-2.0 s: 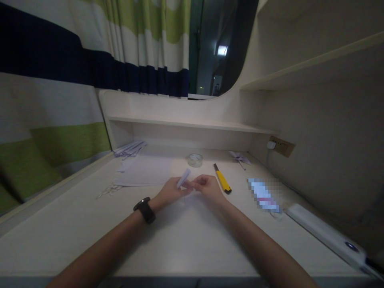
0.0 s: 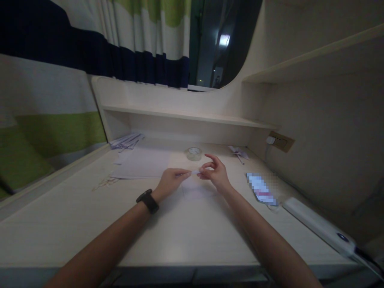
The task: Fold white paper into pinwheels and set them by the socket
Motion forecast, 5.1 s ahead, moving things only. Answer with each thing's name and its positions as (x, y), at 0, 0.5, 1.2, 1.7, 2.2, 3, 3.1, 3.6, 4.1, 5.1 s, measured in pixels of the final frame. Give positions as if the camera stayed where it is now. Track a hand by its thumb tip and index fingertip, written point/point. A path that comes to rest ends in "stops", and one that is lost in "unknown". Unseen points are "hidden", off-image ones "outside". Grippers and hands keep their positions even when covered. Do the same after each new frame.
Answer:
small white paper sheet: (194, 176) (194, 177) (194, 178) (193, 180) stops
left hand: (190, 174)/(192, 174) (191, 175)/(191, 176) (192, 176)/(193, 178) (191, 179)/(191, 179) (192, 180)/(192, 182) (193, 181)/(193, 183) (193, 180)/(193, 183) (191, 180)/(186, 178) stops
right hand: (201, 169)/(206, 155) (198, 171)/(203, 157) (197, 171)/(201, 161) (197, 172)/(197, 169) (194, 176)/(195, 178) (191, 181)/(193, 176) (192, 181)/(193, 176) (192, 181)/(194, 178) (192, 181)/(193, 179) (193, 176)/(192, 176)

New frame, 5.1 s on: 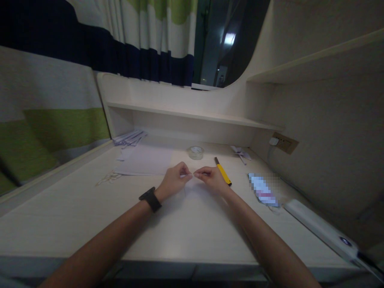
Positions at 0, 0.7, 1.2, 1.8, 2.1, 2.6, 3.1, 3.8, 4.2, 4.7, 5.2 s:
left hand: (192, 176)/(189, 175) (192, 183)/(193, 181) (191, 179)/(193, 180) (190, 174)/(194, 174) (193, 173)/(199, 170) (195, 173)/(197, 176) (194, 173)/(196, 176) (193, 174)/(193, 180) (191, 176)/(190, 182) (183, 183)/(185, 186) (177, 180)/(176, 185)
right hand: (195, 174)/(194, 175) (197, 184)/(195, 184) (197, 182)/(194, 181) (195, 174)/(195, 170) (198, 171)/(198, 170) (197, 170)/(197, 171) (196, 171)/(195, 172) (196, 172)/(195, 175) (195, 175)/(193, 177) (194, 184)/(191, 186) (204, 182)/(200, 185)

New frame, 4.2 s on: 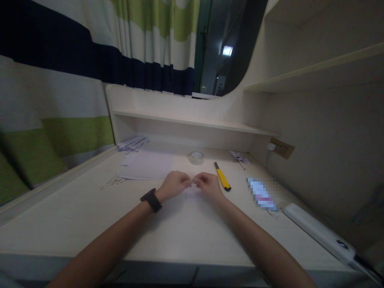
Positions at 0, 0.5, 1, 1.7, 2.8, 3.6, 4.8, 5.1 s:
small white paper sheet: (193, 183) (191, 189) (191, 187) (191, 191) stops
left hand: (192, 181)/(190, 187) (184, 188)/(186, 190) (178, 184)/(177, 189) (185, 191)/(186, 194) unknown
right hand: (195, 180)/(193, 181) (195, 189)/(192, 190) (205, 186)/(200, 189) (193, 194)/(195, 198) (194, 193)/(195, 197) (196, 193)/(196, 196) (196, 189)/(192, 191) (199, 191)/(198, 196)

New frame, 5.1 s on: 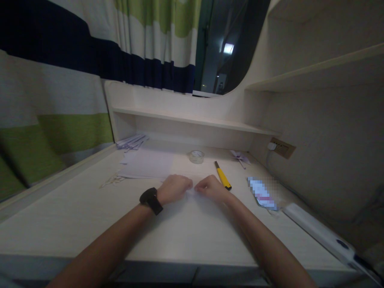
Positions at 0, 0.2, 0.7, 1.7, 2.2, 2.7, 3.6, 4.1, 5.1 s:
small white paper sheet: (193, 190) (193, 191) (192, 191) (191, 190) (193, 188) (192, 190) (194, 187) (191, 185) (191, 182)
left hand: (187, 187)/(189, 190) (188, 188)/(189, 191) (188, 189)/(189, 191) (189, 186)/(189, 189) (185, 185)/(186, 188) (189, 189)/(188, 192) (185, 184)/(184, 187) (184, 178)/(186, 180) (189, 188)/(190, 192)
right hand: (199, 190)/(198, 195) (201, 190)/(200, 196) (198, 193)/(199, 198) (197, 189)/(194, 189) (201, 189)/(199, 191) (199, 191)/(202, 198) (207, 187)/(204, 187) (200, 195)/(195, 188) (196, 189)/(196, 193)

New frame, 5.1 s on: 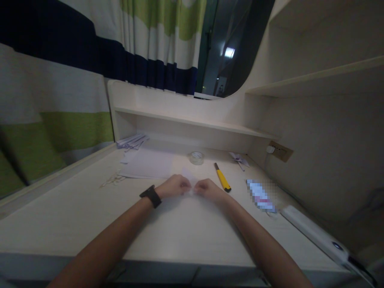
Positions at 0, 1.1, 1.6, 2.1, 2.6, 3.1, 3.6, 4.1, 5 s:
small white paper sheet: (191, 183) (194, 182) (194, 182) (195, 182) (195, 182) (194, 182) (197, 183) (199, 191) (199, 193)
yellow utility knife: hidden (223, 171) (228, 189) (228, 203) (226, 202) stops
left hand: (189, 189)/(190, 193) (194, 197)/(192, 200) (196, 197)/(195, 198) (196, 196)/(194, 200) (196, 195)/(193, 200) (196, 196)/(193, 199) (193, 194)/(197, 197) (196, 198)/(194, 196) (195, 196)/(196, 200)
right hand: (196, 190)/(196, 194) (226, 177)/(224, 168) (233, 198)/(223, 181) (231, 205)/(218, 196) (229, 204)/(216, 196) stops

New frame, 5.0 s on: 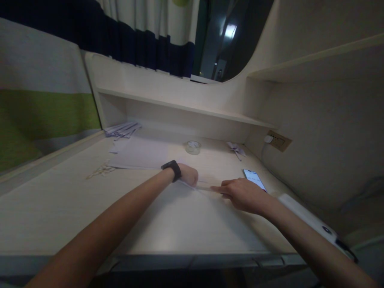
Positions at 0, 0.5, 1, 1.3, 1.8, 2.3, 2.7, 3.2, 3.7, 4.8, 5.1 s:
small white paper sheet: (196, 183) (196, 184) (196, 184) (196, 180) (194, 177) (196, 177) (196, 177) (194, 177) (194, 177) (192, 174) (190, 172)
yellow utility knife: (222, 194) (223, 195) (222, 194) (224, 190) (223, 187) (223, 190) (222, 191) (222, 189) (223, 189) (226, 176) (217, 169)
left hand: (191, 186)/(192, 189) (190, 186)/(192, 189) (192, 186)/(193, 189) (193, 182)/(192, 185) (193, 179)/(196, 181) (193, 176)/(196, 175) (193, 176)/(197, 175) (191, 179)/(194, 180) (190, 180)/(194, 182) (189, 169)/(186, 172) (183, 167)/(179, 173)
right hand: (227, 195)/(212, 189) (227, 196)/(211, 188) (228, 195)/(211, 188) (235, 192)/(215, 184) (228, 193)/(212, 182) (228, 197)/(210, 181) (227, 201)/(211, 181) (226, 196)/(211, 183) (228, 196)/(211, 183) (220, 170)/(218, 170) (214, 168)/(215, 168)

